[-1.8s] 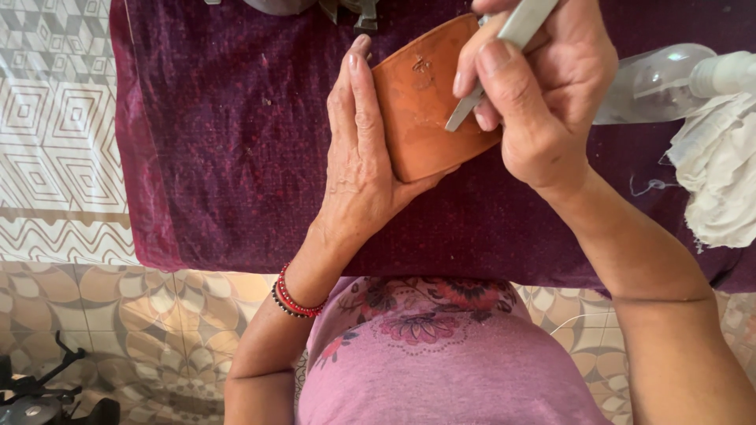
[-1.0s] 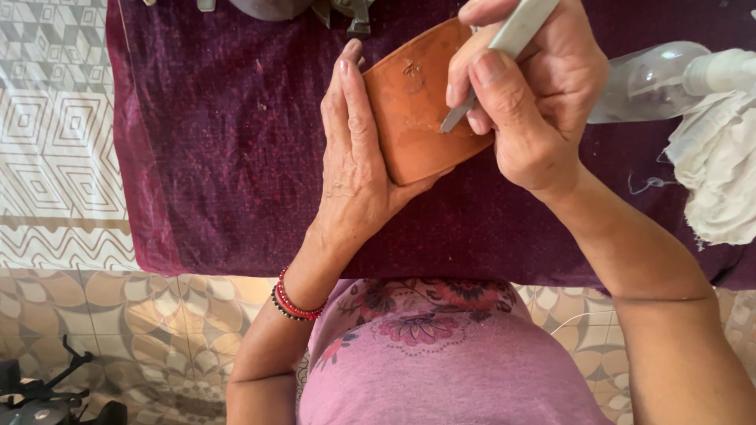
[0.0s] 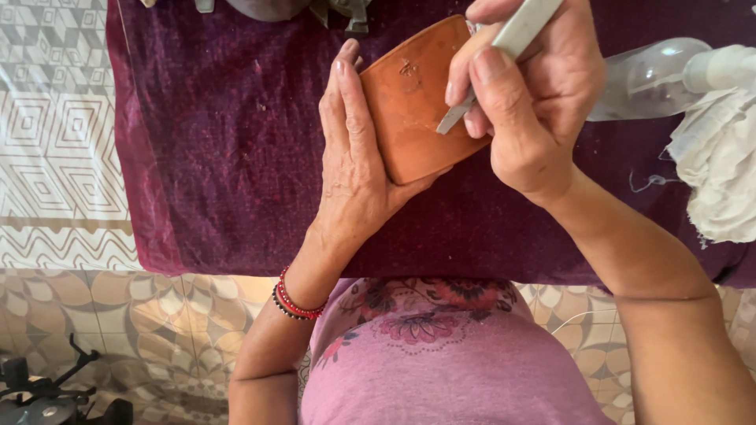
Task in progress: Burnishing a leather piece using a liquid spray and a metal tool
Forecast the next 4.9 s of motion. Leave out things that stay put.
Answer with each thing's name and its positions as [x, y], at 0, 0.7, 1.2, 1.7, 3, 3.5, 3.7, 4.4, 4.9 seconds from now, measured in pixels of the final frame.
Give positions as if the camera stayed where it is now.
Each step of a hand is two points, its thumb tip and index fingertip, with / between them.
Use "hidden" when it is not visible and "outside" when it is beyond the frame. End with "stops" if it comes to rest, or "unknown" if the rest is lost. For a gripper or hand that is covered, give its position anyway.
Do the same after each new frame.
flat metal tweezers: [501, 53] [519, 51] [523, 53] [518, 52] [510, 49] [507, 43] [494, 57] [500, 48] [490, 51]
right hand: [488, 47]/[487, 25] [504, 40]/[514, 32] [507, 42]/[518, 31] [506, 41]/[516, 33] [492, 37]/[511, 26] [496, 26]/[512, 19] [473, 46]/[489, 37] [486, 31]/[481, 25] [482, 28]/[467, 23]

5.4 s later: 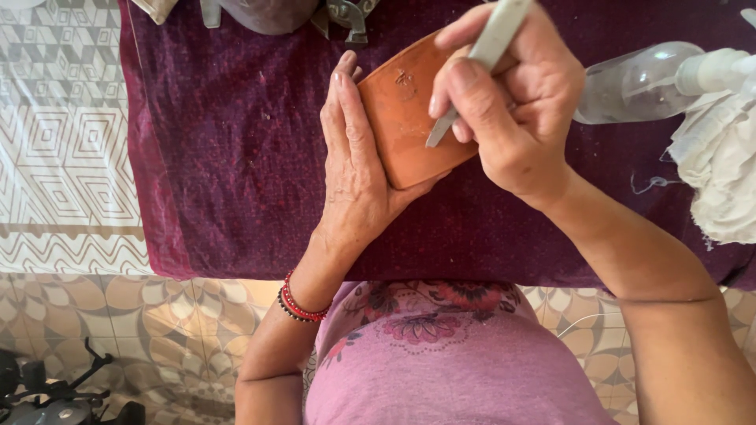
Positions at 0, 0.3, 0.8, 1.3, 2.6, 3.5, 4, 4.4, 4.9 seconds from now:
orange terracotta pot: [419, 110] [419, 108] [418, 108] [430, 106] [428, 103] stops
flat metal tweezers: [477, 68] [485, 62] [483, 66] [528, 49] [519, 46] stops
left hand: [451, 163]/[344, 79] [450, 163]/[343, 80] [450, 162]/[342, 79] [460, 179]/[447, 102] [440, 193]/[421, 139] [439, 164]/[445, 124] [435, 189]/[452, 158] [438, 192]/[442, 181] [432, 192]/[432, 189]
right hand: [462, 54]/[457, 44] [471, 46]/[467, 42] [465, 49]/[471, 46] [538, 3]/[527, 9] [524, 7]/[515, 12] [520, 8]/[513, 10] [518, 8]/[512, 12] [518, 6]/[515, 7] [517, 9]/[509, 10]

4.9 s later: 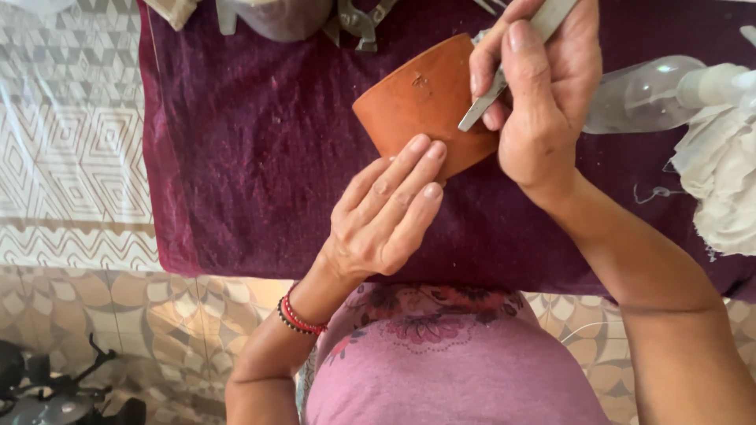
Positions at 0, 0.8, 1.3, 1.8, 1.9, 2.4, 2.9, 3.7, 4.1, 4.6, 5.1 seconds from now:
flat metal tweezers: [517, 59] [519, 56] [523, 55] [519, 55] [519, 58] [522, 57] [522, 59] [522, 53] [510, 62] [509, 60] [502, 64]
left hand: [434, 196]/[434, 193] [445, 176]/[434, 135] [446, 175]/[416, 189] [446, 178]/[409, 202] [447, 179]/[408, 201] [448, 175]/[414, 188] [440, 185]/[423, 195] [445, 173]/[372, 87] [446, 178]/[365, 88] stops
right hand: [519, 23]/[512, 24] [521, 20]/[518, 18] [521, 18]/[516, 21] [521, 20]/[513, 21] [521, 20]/[513, 22] [525, 19]/[516, 20] [525, 20]/[517, 21] [545, 5]/[521, 7] [524, 19]/[507, 23] [525, 18]/[516, 20] [518, 23]/[509, 27]

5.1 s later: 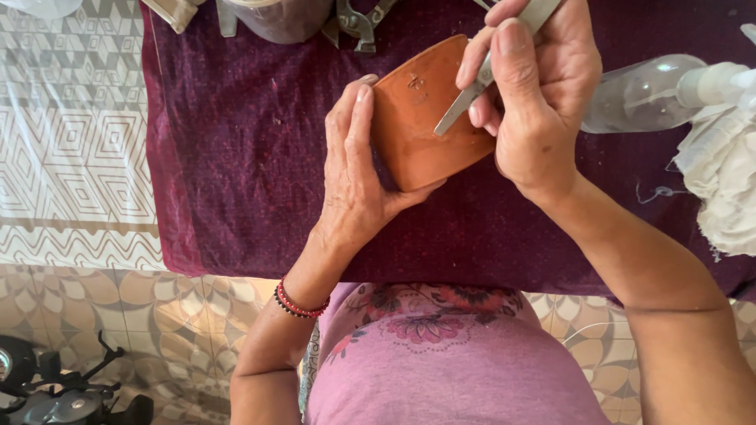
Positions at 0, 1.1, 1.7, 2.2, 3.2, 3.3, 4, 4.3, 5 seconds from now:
flat metal tweezers: [494, 64] [521, 64] [513, 70] [514, 69] [536, 61] [528, 59] [508, 76] [504, 83] [522, 76]
right hand: [507, 23]/[501, 26] [529, 30]/[523, 27] [516, 35]/[525, 36] [514, 35]/[524, 38] [582, 19]/[533, 8] [570, 27]/outside [516, 37]/[517, 31] [511, 47]/[510, 44] [533, 38]/[526, 32]

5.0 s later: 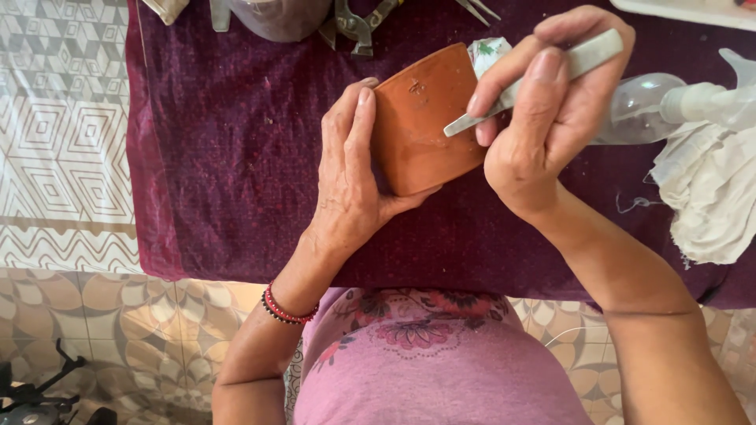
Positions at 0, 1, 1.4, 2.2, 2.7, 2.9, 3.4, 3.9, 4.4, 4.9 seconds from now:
orange terracotta pot: [428, 120] [430, 118] [429, 118] [428, 120] [424, 126] [417, 128] [394, 135] [377, 144] [373, 141] [369, 138]
flat metal tweezers: [533, 85] [525, 67] [521, 68] [526, 63] [531, 54] [532, 29] [458, 14] [434, 26] [393, 9] [419, 3]
left hand: [441, 180]/[365, 96] [441, 183]/[365, 94] [441, 180]/[365, 94] [440, 184]/[361, 84] [420, 197]/[394, 86] [412, 204]/[389, 106] [384, 203]/[394, 182] [400, 203]/[372, 138] [403, 198]/[367, 160] [403, 208]/[388, 136]
right hand: [547, 49]/[537, 43] [546, 31]/[516, 23] [540, 35]/[511, 24] [555, 12]/[513, 20] outside/[506, 15] outside outside/[440, 1] outside/[419, 16] outside outside

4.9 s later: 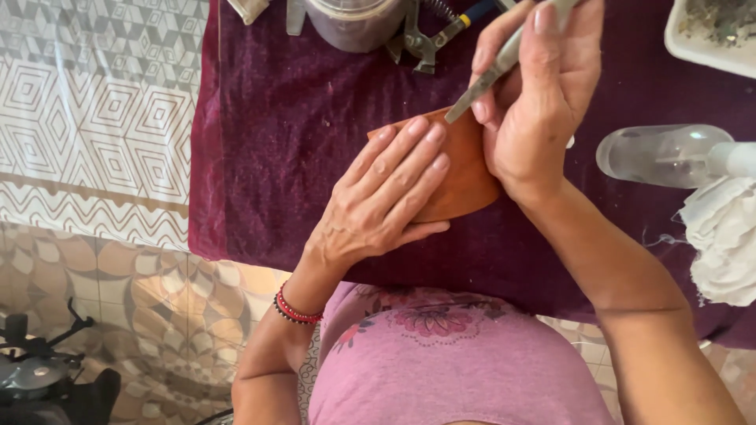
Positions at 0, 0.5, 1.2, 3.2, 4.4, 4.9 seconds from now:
flat metal tweezers: [508, 54] [503, 55] [497, 61] [524, 104] [523, 128] [521, 129]
left hand: [453, 227]/[449, 160] [454, 227]/[435, 169] [468, 267]/[459, 251] [459, 214]/[404, 149] [459, 216]/[394, 117] [457, 216]/[392, 116]
right hand: [542, 8]/outside [534, 6]/[519, 1] [525, 15]/[498, 48] [536, 70]/[522, 55] [524, 112]/[513, 94] [519, 114]/[510, 99]

